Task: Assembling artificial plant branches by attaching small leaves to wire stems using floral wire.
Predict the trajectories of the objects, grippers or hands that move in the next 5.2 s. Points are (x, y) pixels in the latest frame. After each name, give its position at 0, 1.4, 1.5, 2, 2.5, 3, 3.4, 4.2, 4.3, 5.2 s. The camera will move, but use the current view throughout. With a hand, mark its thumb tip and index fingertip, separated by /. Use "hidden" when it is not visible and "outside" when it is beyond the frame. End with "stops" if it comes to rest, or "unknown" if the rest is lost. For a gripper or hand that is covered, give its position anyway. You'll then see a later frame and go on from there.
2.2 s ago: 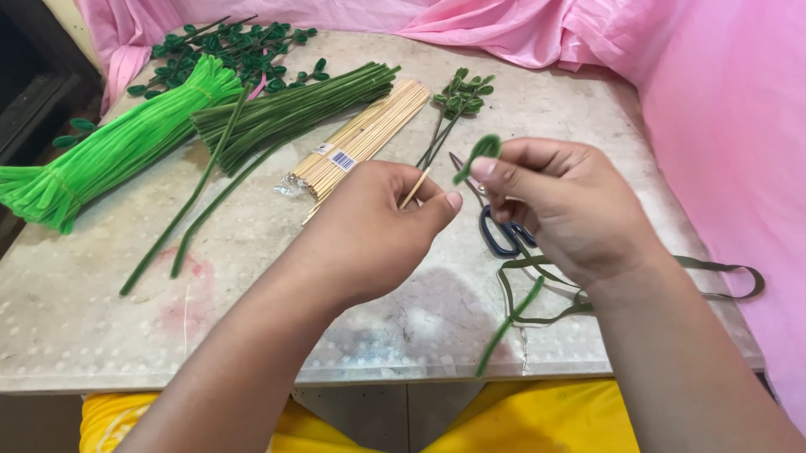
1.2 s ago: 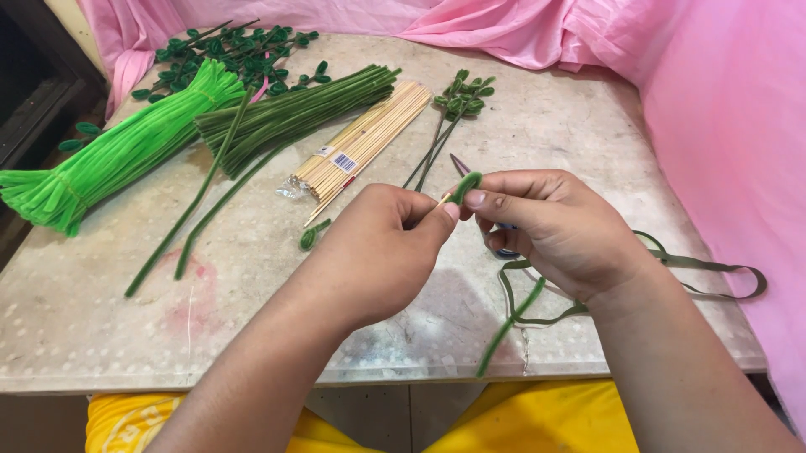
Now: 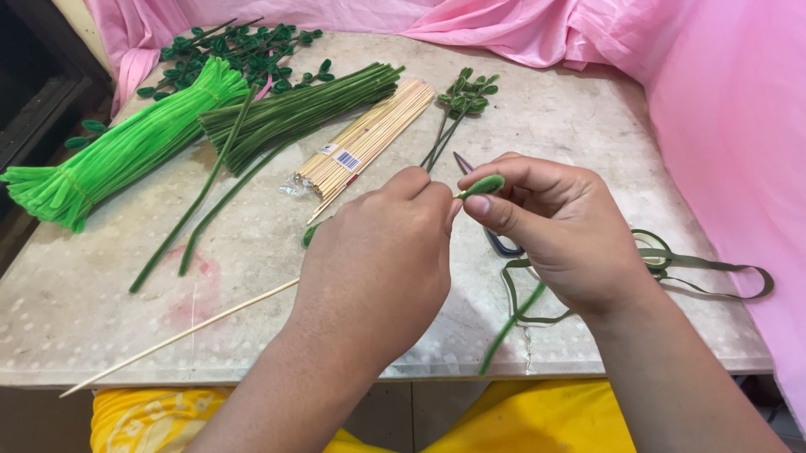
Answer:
wooden skewer: (258, 299) (201, 349) (208, 351) (207, 345) (212, 330) (214, 310) (200, 276) (227, 302) (242, 313) (331, 418)
green pipe-cleaner leaf: (484, 186) (368, 225) (371, 226) (392, 216) (399, 188) (437, 214) (457, 240) (457, 226) (458, 221) (451, 215)
strip of green floral tape: hidden (548, 265) (547, 263) (592, 219) (654, 214) (470, 293) (485, 302) (451, 295) (452, 300) (469, 302)
left hand: (452, 211)/(433, 228) (345, 242)/(326, 281) (351, 242)/(335, 281) (368, 233)/(347, 276) (374, 211)/(344, 254) (393, 243)/(383, 262) (392, 265)/(397, 269) (417, 241)/(411, 266) (418, 238)/(419, 263) (429, 248)/(441, 262)
right hand: (468, 208)/(461, 190) (524, 260)/(531, 265) (529, 250)/(525, 257) (582, 188)/(577, 198) (611, 128)/(616, 138) (418, 237)/(425, 239) (432, 248)/(443, 255) (443, 241)/(441, 251) (447, 241)/(462, 247) (455, 243)/(444, 231)

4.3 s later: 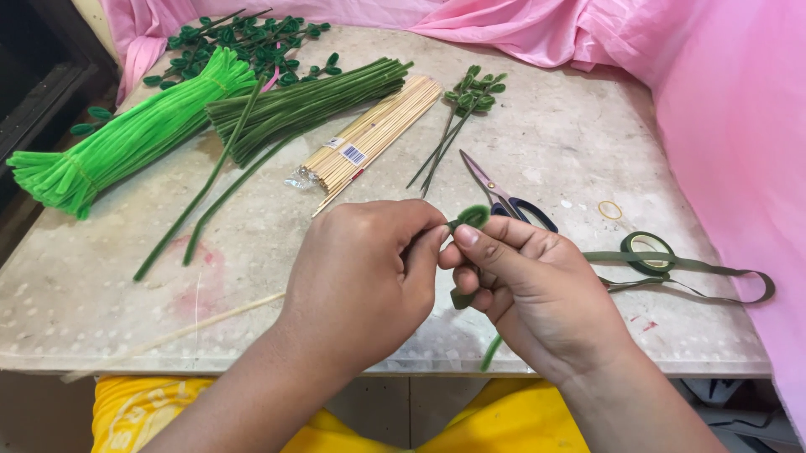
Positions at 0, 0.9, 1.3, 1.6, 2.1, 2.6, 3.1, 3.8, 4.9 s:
wooden skewer: (258, 303) (344, 409) (450, 225) (454, 223) (456, 214) (459, 212) (384, 375) (488, 243) (395, 399)
green pipe-cleaner leaf: (472, 218) (465, 211) (459, 195) (468, 183) (477, 186) (475, 189) (498, 200) (515, 195) (467, 195)
strip of green floral tape: (463, 296) (481, 298) (489, 295) (484, 311) (490, 286) (493, 288) (518, 299) (518, 298) (481, 288)
left hand: (433, 234)/(434, 259) (444, 244)/(455, 257) (447, 223)/(452, 257) (451, 210)/(463, 231) (464, 223)/(463, 229) (458, 218)/(470, 243) (479, 228)/(476, 271) (497, 249)/(499, 249) (459, 235)/(463, 246)
right hand: (460, 237)/(475, 244) (468, 239)/(457, 227) (472, 226)/(476, 240) (469, 221)/(441, 195) (468, 208)/(486, 220) (472, 209)/(489, 225) (492, 231)/(485, 222) (497, 221)/(509, 246) (467, 225)/(470, 238)

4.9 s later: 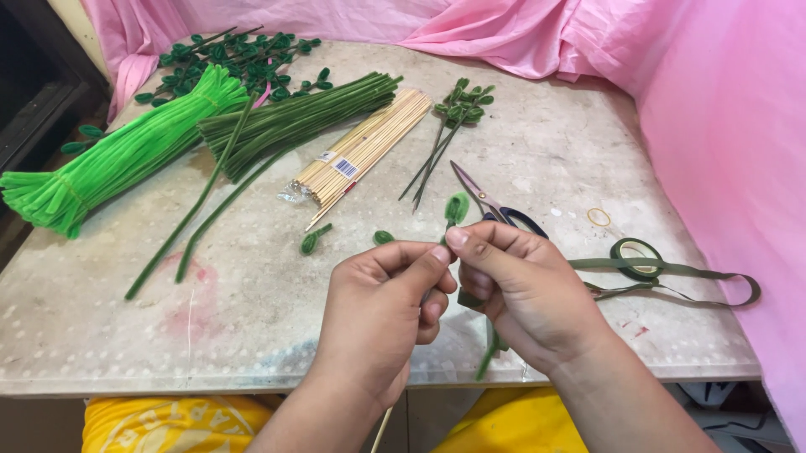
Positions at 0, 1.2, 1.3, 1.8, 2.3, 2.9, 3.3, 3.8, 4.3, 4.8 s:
wooden skewer: (388, 414) (353, 365) (358, 330) (345, 414) (347, 397) (398, 203) (349, 359) (367, 404) (379, 423) (391, 412)
green pipe-cleaner leaf: (456, 209) (382, 176) (380, 181) (372, 192) (370, 191) (417, 171) (427, 184) (439, 181) (458, 186) (449, 208)
strip of green floral tape: (471, 301) (462, 315) (461, 316) (462, 317) (449, 310) (452, 264) (446, 335) (444, 331) (452, 328) (454, 326)
left hand: (448, 249)/(453, 260) (370, 224)/(387, 228) (368, 222)/(381, 235) (373, 225)/(371, 233) (379, 225)/(376, 241) (395, 213)/(406, 258) (412, 221)/(427, 258) (432, 225)/(436, 258) (441, 237)/(449, 256) (443, 265)/(441, 273)
right hand: (456, 239)/(459, 251) (429, 247)/(442, 261) (427, 252)/(441, 266) (420, 260)/(436, 277) (405, 264)/(413, 295) (417, 205)/(416, 218) (435, 219)/(418, 215) (437, 211)/(443, 225) (435, 213)/(456, 240) (424, 225)/(456, 259)

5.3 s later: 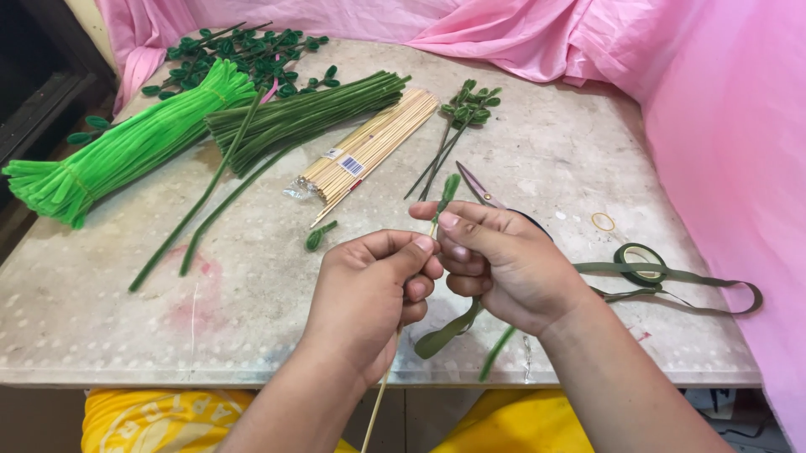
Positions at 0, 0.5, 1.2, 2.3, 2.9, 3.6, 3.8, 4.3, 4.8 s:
wooden skewer: (394, 346) (422, 210) (357, 389) (359, 391) (367, 406) (423, 228) (360, 409) (374, 404) (355, 387)
green pipe-cleaner leaf: (450, 189) (441, 161) (437, 170) (403, 177) (438, 187) (447, 198) (442, 191) (457, 182) (444, 186)
strip of green floral tape: (456, 327) (454, 299) (466, 307) (497, 295) (481, 308) (489, 314) (458, 319) (450, 313) (431, 310)
left hand: (432, 241)/(433, 256) (424, 218)/(436, 230) (417, 225)/(432, 249) (391, 225)/(395, 231) (418, 231)/(429, 240) (422, 231)/(435, 262) (415, 231)/(427, 264) (437, 242)/(438, 264) (428, 235)/(430, 265)
right hand: (444, 222)/(415, 213) (444, 208)/(439, 225) (436, 204)/(414, 203) (450, 218)/(462, 227) (435, 218)/(438, 230) (434, 223)/(437, 241) (428, 222)/(404, 214) (427, 206)/(453, 229) (425, 201)/(446, 238)

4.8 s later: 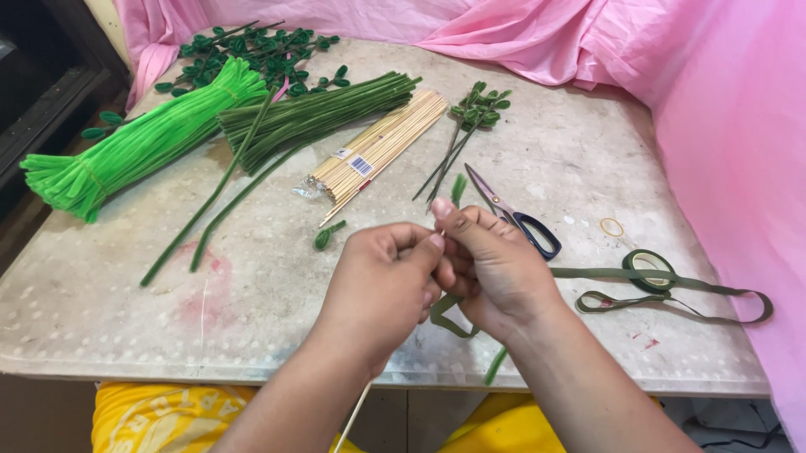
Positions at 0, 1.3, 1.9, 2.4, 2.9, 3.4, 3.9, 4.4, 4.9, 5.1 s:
wooden skewer: (368, 386) (374, 385) (354, 395) (424, 219) (420, 225) (380, 385) (399, 348) (391, 381) (430, 213) (426, 213)
green pipe-cleaner leaf: (458, 189) (466, 165) (427, 167) (428, 176) (432, 191) (444, 179) (462, 179) (439, 166) (435, 171) (434, 179)
strip of green floral tape: (443, 312) (445, 298) (486, 315) (485, 311) (476, 316) (467, 309) (464, 305) (465, 321) (491, 313) (504, 311)
left hand: (442, 237)/(444, 267) (434, 220)/(439, 244) (412, 226)/(431, 239) (425, 223)/(428, 236) (421, 228)/(428, 245) (432, 223)/(438, 243) (438, 229)/(438, 242) (427, 217)/(434, 238) (432, 217)/(425, 220) (423, 215)/(429, 223)
right hand: (439, 204)/(459, 240) (439, 205)/(437, 212) (457, 205)/(444, 222) (438, 209)/(443, 219) (434, 212)/(440, 230) (434, 206)/(452, 214) (437, 202)/(463, 231) (443, 214)/(412, 202) (449, 204)/(455, 228) (447, 206)/(442, 225)

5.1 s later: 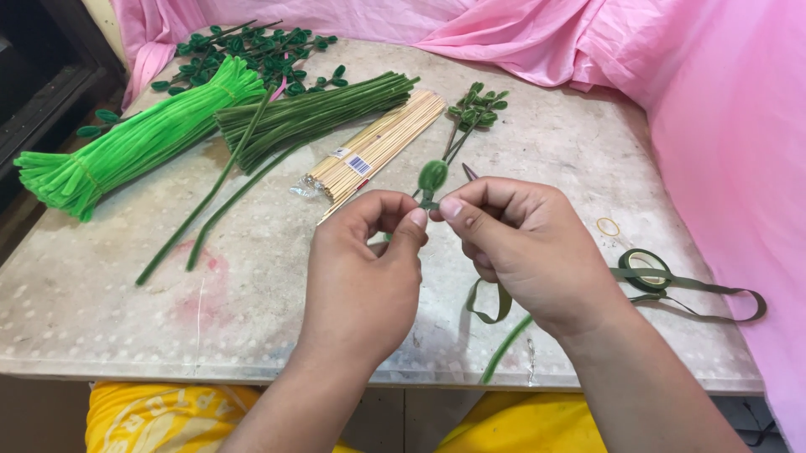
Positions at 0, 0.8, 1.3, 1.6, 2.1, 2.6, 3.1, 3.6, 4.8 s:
wooden skewer: (423, 210) (444, 212) (445, 217) (425, 265) (391, 344) (384, 410) (378, 410) (378, 427) (435, 260)
green pipe-cleaner leaf: (432, 176) (467, 177) (468, 186) (464, 193) (450, 207) (454, 215) (442, 201) (446, 204) (461, 206)
strip of green floral tape: (501, 308) (474, 306) (464, 314) (462, 326) (457, 330) (451, 338) (450, 333) (448, 319) (469, 319)
left hand: (421, 212)/(426, 221) (443, 218)/(453, 241) (446, 220)/(454, 245) (439, 220)/(454, 237) (437, 243)/(444, 263) (444, 260)/(441, 283) (439, 253)/(440, 266) (434, 254)/(443, 273) (438, 262)/(442, 282)
right hand: (444, 203)/(440, 222) (459, 196)/(490, 219) (455, 201)/(482, 232) (457, 204)/(434, 213) (446, 230)/(454, 246) (441, 235)/(432, 251) (454, 208)/(433, 238) (435, 231)/(455, 257) (428, 233)/(459, 267)

